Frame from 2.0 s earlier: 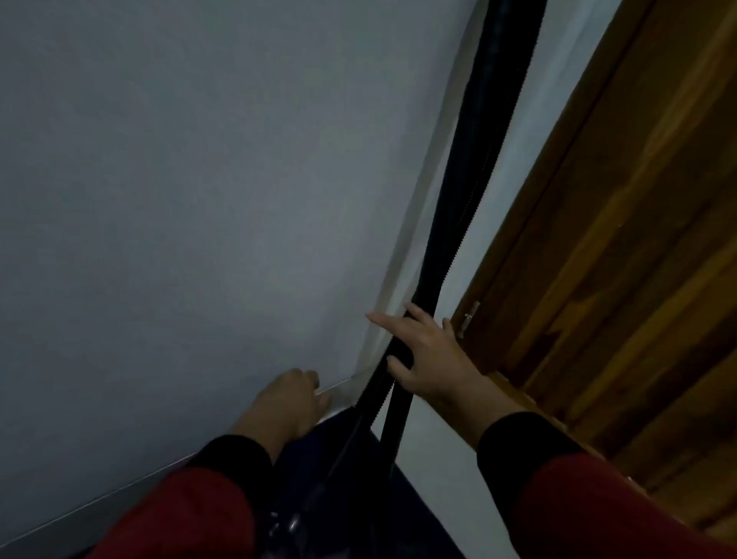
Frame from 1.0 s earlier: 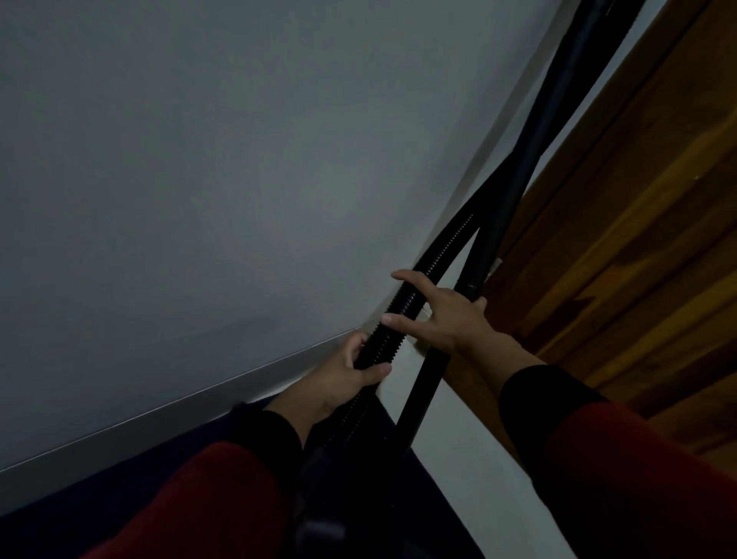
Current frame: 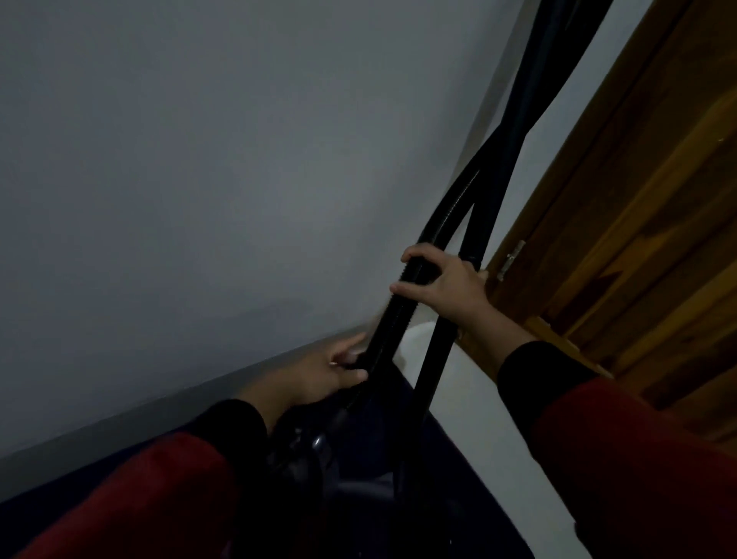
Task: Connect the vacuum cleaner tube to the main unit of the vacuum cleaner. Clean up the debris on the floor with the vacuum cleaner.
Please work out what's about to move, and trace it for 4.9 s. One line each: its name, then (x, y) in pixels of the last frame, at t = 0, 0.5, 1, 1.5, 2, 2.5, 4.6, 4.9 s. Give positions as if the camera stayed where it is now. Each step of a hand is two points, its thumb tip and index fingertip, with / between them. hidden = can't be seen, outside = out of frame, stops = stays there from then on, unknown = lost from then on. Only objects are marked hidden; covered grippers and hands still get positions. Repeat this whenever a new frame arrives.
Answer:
red and black vacuum cleaner main unit: (276, 490) outside hidden hidden hidden hidden hidden hidden
black vacuum tube with hose and floor nozzle: (474, 242) (454, 263) outside hidden hidden hidden hidden hidden
left hand: (365, 372)/(366, 323) (272, 482)/(298, 419) unknown
right hand: (391, 281)/(403, 259) (383, 286)/(391, 264) (376, 167)/(327, 101) unknown

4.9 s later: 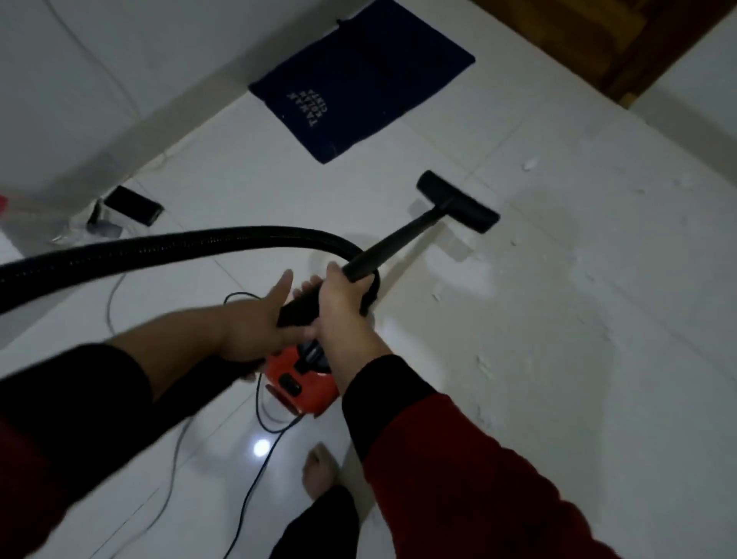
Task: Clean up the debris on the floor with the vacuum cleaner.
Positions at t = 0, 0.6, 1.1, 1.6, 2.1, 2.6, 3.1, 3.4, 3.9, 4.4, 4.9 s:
black vacuum tube with hose and floor nozzle: (341, 277) (284, 475) (281, 476) (337, 411) (442, 273) (499, 177) (538, 114) (570, 87) (615, 62) (633, 70) (605, 113)
left hand: (318, 331)/(294, 265) outside/(234, 481) outside/(257, 491) (321, 481)/(325, 407) (437, 306)/(425, 274) (499, 185)/(477, 172) (536, 125)/(531, 102) (567, 98)/(561, 77) (621, 56)/(607, 50) (636, 60)/(620, 57) (605, 106)/(591, 100)
right hand: (329, 260)/(357, 261) (292, 438)/(327, 430) (268, 452)/(320, 424) (341, 388)/(372, 373) (433, 264)/(452, 261) (491, 177)/(501, 181) (530, 118)/(539, 125) (560, 95)/(567, 101) (601, 74)/(609, 79) (617, 84)/(621, 89) (591, 125)/(601, 132)

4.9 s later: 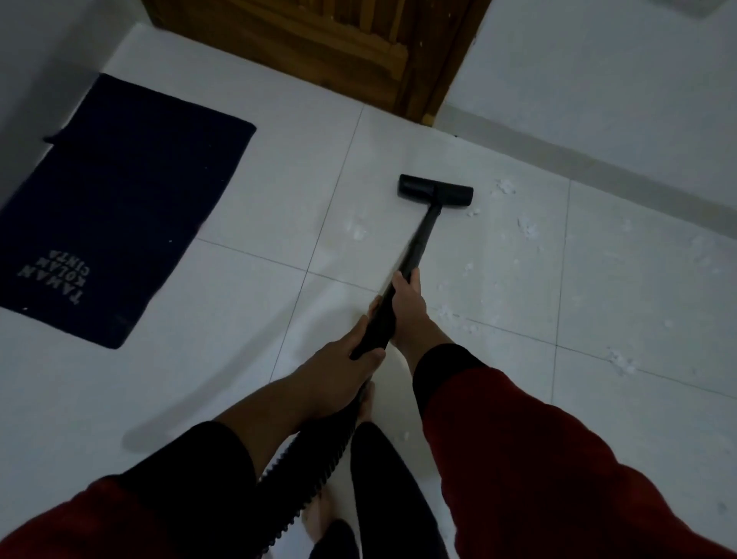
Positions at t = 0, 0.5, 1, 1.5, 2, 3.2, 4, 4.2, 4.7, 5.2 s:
black vacuum tube with hose and floor nozzle: (397, 286) (396, 379) (391, 537) outside outside outside outside outside outside outside
left hand: (384, 345)/(371, 304) (388, 479)/(372, 414) outside outside outside outside outside outside outside unknown
right hand: (392, 280)/(408, 267) (389, 361)/(403, 343) (380, 495)/(397, 460) outside/(407, 544) outside/(422, 520) outside outside outside outside outside

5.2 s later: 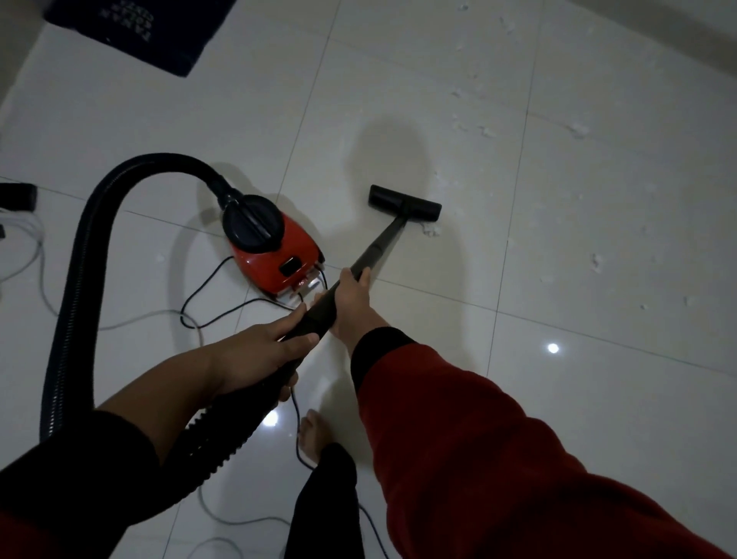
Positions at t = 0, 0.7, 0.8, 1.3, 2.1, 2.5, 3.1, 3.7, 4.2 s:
black vacuum tube with hose and floor nozzle: (343, 285) (357, 299) (357, 307) (373, 331) (459, 215) (481, 147) (467, 42) outside outside
left hand: (320, 336)/(318, 297) (333, 347)/(333, 309) (329, 359)/(326, 319) (353, 380)/(346, 337) (466, 240)/(445, 217) (492, 157)/(467, 143) (471, 37)/(459, 31) outside outside
right hand: (340, 270)/(363, 265) (357, 286)/(382, 282) (356, 294)/(380, 290) (372, 313)/(393, 311) (449, 211)/(460, 210) (470, 145)/(478, 149) (457, 48)/(469, 57) outside outside

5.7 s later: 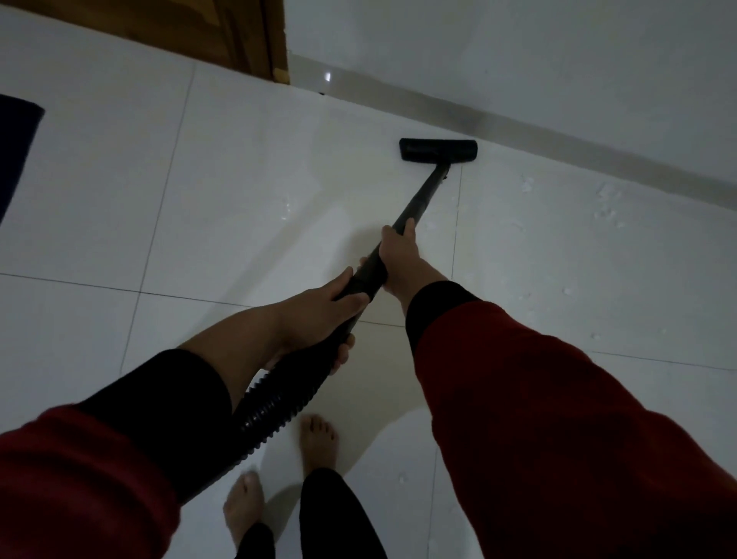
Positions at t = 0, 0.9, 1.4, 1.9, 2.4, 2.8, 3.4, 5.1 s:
black vacuum tube with hose and floor nozzle: (388, 244) (373, 407) (394, 534) outside outside outside outside outside
left hand: (368, 291)/(358, 260) (343, 507)/(336, 437) outside outside outside outside outside outside
right hand: (384, 231)/(398, 222) (369, 380)/(402, 357) (391, 487)/(404, 455) outside outside outside outside unknown

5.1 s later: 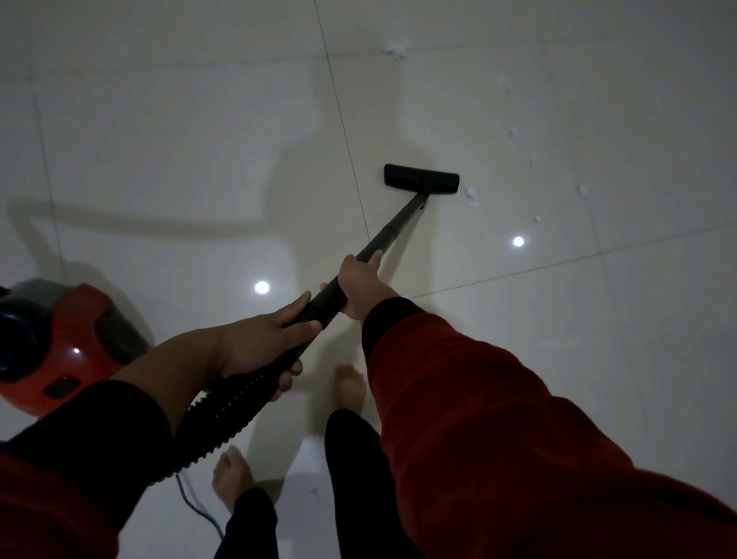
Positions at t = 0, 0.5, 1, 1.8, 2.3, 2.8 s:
black vacuum tube with hose and floor nozzle: (350, 272) (348, 163) (327, 67) outside outside outside
left hand: (322, 320)/(316, 283) (328, 203)/(319, 182) (302, 71)/(294, 63) outside outside outside

